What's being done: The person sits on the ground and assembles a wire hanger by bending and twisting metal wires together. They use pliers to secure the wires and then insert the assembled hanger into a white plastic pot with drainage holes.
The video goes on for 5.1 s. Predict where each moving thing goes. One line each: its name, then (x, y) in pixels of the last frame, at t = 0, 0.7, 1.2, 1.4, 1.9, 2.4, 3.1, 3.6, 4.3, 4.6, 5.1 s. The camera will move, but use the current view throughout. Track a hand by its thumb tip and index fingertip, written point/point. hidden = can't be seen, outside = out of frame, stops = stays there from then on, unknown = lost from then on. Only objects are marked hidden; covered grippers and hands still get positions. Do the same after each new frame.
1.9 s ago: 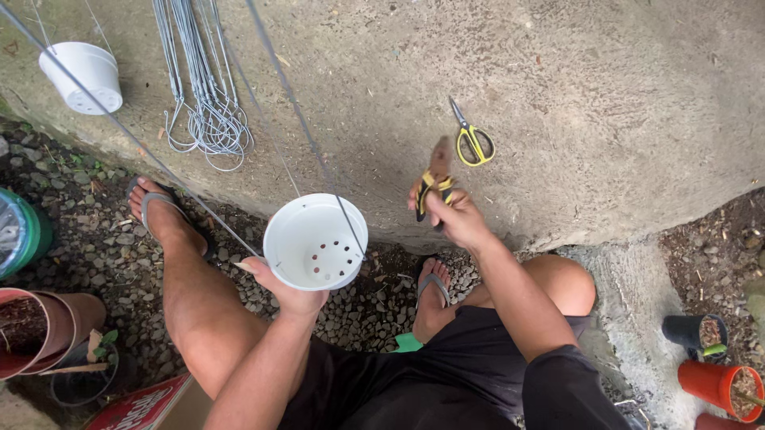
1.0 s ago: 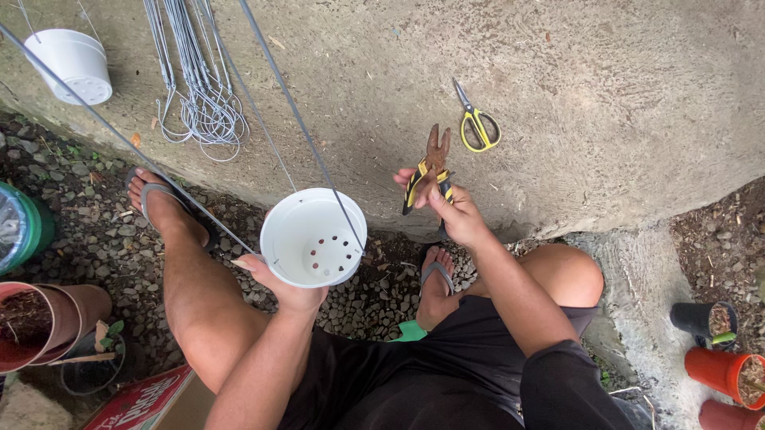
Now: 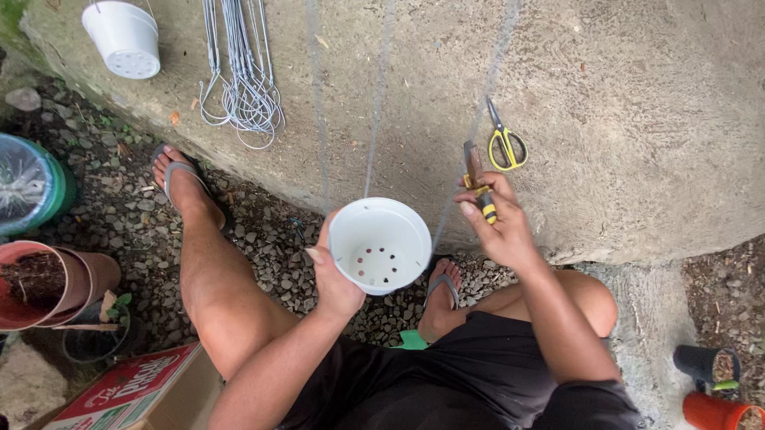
white plastic pot with wire hanger: (379, 245) (400, 266) (403, 266) (401, 263) (405, 263) (407, 265) (410, 268) (411, 269) (417, 275) stops
rusty pliers with yellow and black handles: (478, 186) (468, 198) (458, 204) (457, 203) (456, 203) (460, 204) (463, 206) (478, 203) (476, 214) (476, 215) (486, 218)
left hand: (312, 249)/(358, 213) (329, 272)/(385, 224) (333, 272)/(386, 227) (332, 271)/(384, 225) (335, 268)/(387, 226) (340, 268)/(388, 225) (349, 273)/(387, 227) (339, 253)/(389, 223) (348, 262)/(394, 231) (353, 258)/(395, 232) (350, 254)/(396, 227)
right hand: (465, 207)/(458, 198) (504, 216)/(482, 187) (504, 227)/(476, 187) (501, 231)/(478, 186) (497, 228)/(475, 180) (498, 226)/(473, 182) (506, 226)/(478, 187) (525, 219)/(480, 192) (525, 234)/(488, 202) (519, 237)/(478, 204) (536, 243)/(480, 216)

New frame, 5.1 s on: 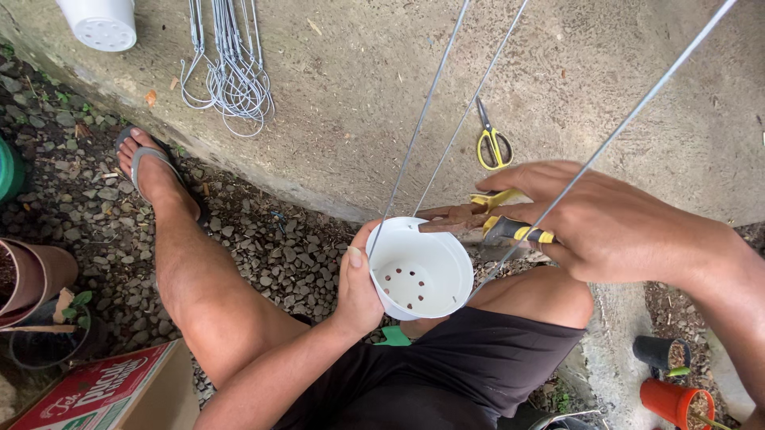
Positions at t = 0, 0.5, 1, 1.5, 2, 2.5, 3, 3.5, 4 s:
left hand: (355, 249)/(396, 223) (359, 249)/(397, 225) (361, 252)/(395, 223) (364, 254)/(397, 226) (364, 255)/(398, 226) (367, 257)/(402, 230) (366, 267)/(400, 232) (368, 269)/(400, 235) (369, 267)/(400, 238)
right hand: (540, 240)/(487, 213) (530, 226)/(503, 197) (525, 230)/(498, 198) (520, 235)/(496, 197) (522, 237)/(490, 199) (516, 237)/(493, 201) (515, 233)/(502, 207) (520, 233)/(509, 211) (517, 238)/(507, 219)

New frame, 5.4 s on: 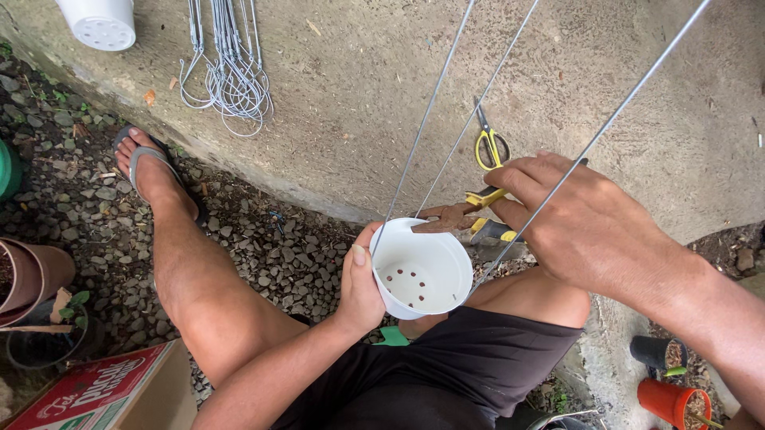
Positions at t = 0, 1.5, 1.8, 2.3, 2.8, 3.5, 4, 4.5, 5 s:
left hand: (358, 244)/(401, 233) (365, 253)/(401, 234) (366, 260)/(401, 234) (363, 261)/(400, 236) (365, 260)/(401, 238) (367, 258)/(406, 241) (367, 259)/(406, 241) (364, 256)/(404, 237) (365, 266)/(403, 241)
right hand: (528, 223)/(494, 199) (521, 226)/(509, 197) (524, 228)/(504, 201) (517, 227)/(502, 208) (521, 228)/(499, 208) (520, 228)/(500, 212) (529, 228)/(502, 214) (556, 240)/(505, 219) (524, 231)/(505, 210)

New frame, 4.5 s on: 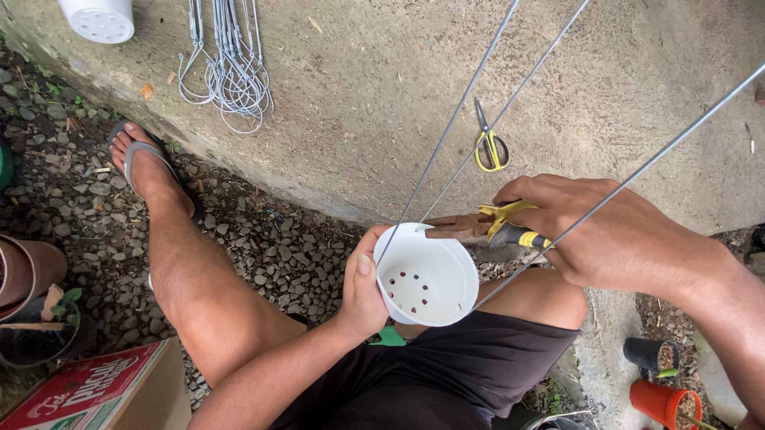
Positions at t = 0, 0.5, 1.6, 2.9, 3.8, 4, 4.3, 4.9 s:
white plastic pot with wire hanger: (426, 275) (426, 274) (431, 282) (432, 287) (411, 237) (395, 224) (388, 219) (400, 228)
rusty pliers with yellow and black handles: (495, 223) (490, 222) (491, 218) (490, 221) (451, 176) (451, 174) (458, 199) (476, 253)
left hand: (366, 256)/(405, 237) (367, 266)/(404, 241) (373, 272)/(405, 251) (375, 280)/(403, 257) (354, 238)/(382, 212) (340, 210)/(350, 188) (340, 220)/(343, 174) (424, 282)/(373, 180)
right hand: (558, 242)/(507, 220) (527, 233)/(508, 211) (535, 232)/(513, 207) (528, 232)/(509, 210) (454, 207)/(412, 197) (446, 206)/(410, 196) (438, 217)/(419, 187) (433, 256)/(446, 215)

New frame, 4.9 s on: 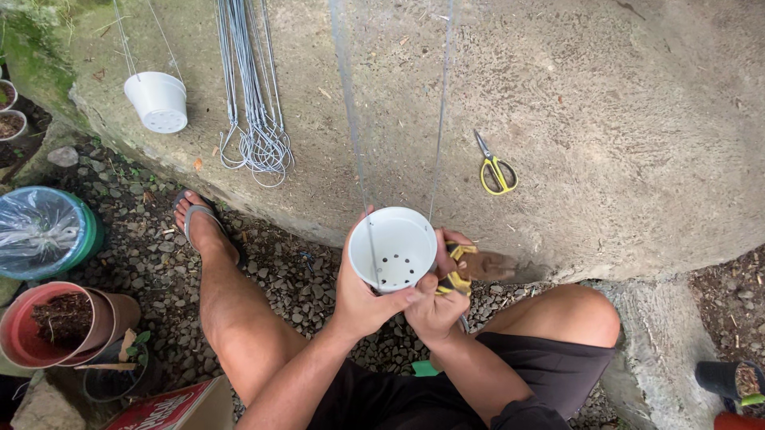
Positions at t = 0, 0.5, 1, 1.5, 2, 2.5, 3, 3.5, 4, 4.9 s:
white plastic pot with wire hanger: (392, 250) (389, 267) (402, 278) (411, 283) (417, 289) (416, 292) (416, 292) (413, 292) stops
rusty pliers with yellow and black handles: (464, 266) (510, 226) (467, 208) (463, 212) (459, 226) (460, 227) (460, 225) (459, 228) stops
left hand: (416, 296)/(369, 211) (412, 315)/(382, 241) (420, 331)/(392, 241) (422, 335)/(400, 246) (429, 340)/(403, 251) (432, 346)/(403, 254) (432, 346)/(402, 253) (429, 344)/(399, 254) stops
right hand: (423, 272)/(435, 234) (479, 234)/(477, 223) (494, 213)/(480, 191) (496, 218)/(484, 193) (500, 228)/(480, 200) (501, 229)/(481, 208) (499, 230)/(478, 207) (501, 233)/(474, 206) (499, 235)/(473, 203) (499, 238)/(476, 210)

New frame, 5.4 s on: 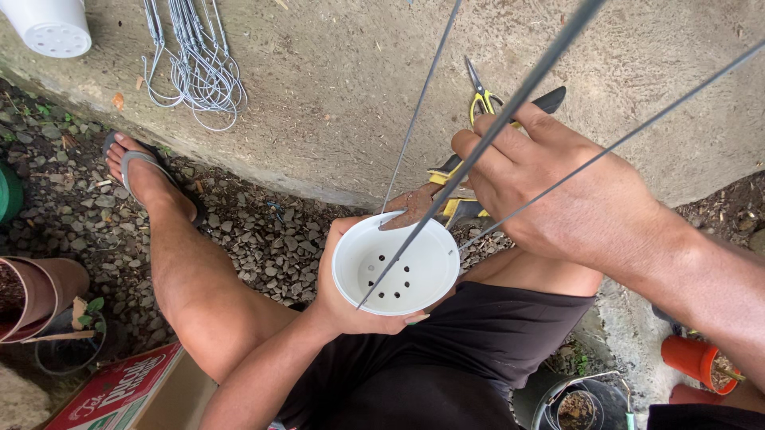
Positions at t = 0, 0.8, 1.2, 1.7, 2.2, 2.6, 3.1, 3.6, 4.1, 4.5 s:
rusty pliers with yellow and black handles: (452, 189) (461, 184) (452, 186) (449, 188) (451, 184) (450, 184) (452, 187) (458, 187) (455, 184) (466, 180)
left hand: (421, 317)/(382, 225) (413, 319)/(380, 220) (419, 313)/(379, 218) (421, 313)/(381, 220) (424, 310)/(385, 220) (422, 310)/(382, 222) (425, 314)/(383, 225) (421, 318)/(381, 230) (421, 317)/(380, 227) (408, 315)/(374, 212)
right hand: (487, 194)/(480, 160) (493, 188)/(483, 171) (498, 195)/(480, 161) (500, 190)/(475, 154) (495, 190)/(493, 165) (497, 185)/(489, 160) (490, 184)/(495, 167) (491, 191)/(492, 176) (479, 183)/(481, 165) (516, 186)/(477, 169)

